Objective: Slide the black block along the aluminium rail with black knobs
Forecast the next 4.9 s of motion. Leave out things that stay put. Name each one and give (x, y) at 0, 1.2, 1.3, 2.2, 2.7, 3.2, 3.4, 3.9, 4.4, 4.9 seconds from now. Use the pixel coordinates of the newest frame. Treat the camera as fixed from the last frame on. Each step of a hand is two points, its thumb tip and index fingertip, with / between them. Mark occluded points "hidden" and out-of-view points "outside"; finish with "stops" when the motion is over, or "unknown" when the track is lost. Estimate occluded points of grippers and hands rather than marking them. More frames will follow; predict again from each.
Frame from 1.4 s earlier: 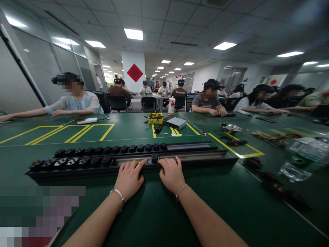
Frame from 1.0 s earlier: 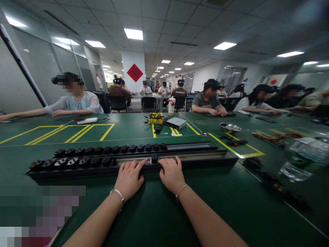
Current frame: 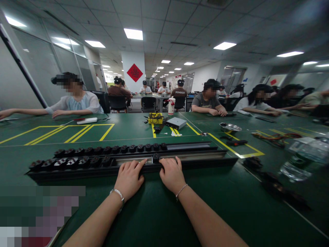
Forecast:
small black sliding block: (156, 158) (157, 158) (157, 158) (159, 158) (160, 158) stops

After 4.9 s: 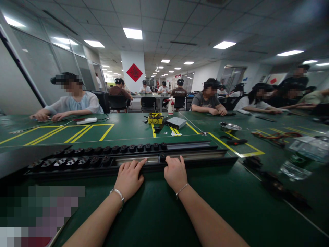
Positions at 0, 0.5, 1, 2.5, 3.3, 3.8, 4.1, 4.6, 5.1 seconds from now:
small black sliding block: (162, 157) (163, 157) (164, 157) (165, 157) (167, 158) stops
right hand: (169, 166)/(165, 165) (169, 166)/(165, 165) (170, 166)/(166, 165) (172, 165)/(169, 166) (173, 165)/(170, 165) stops

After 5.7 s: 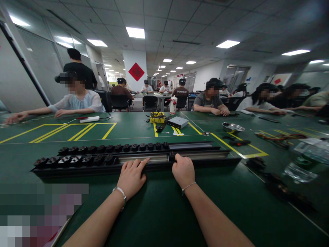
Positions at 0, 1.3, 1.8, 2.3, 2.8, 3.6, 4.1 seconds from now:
right hand: (179, 163)/(176, 164) (178, 158)/(176, 158) (167, 163)/(164, 154) (167, 163)/(166, 159) (169, 160)/(167, 151) (173, 157)/(174, 151) (173, 157)/(174, 151)

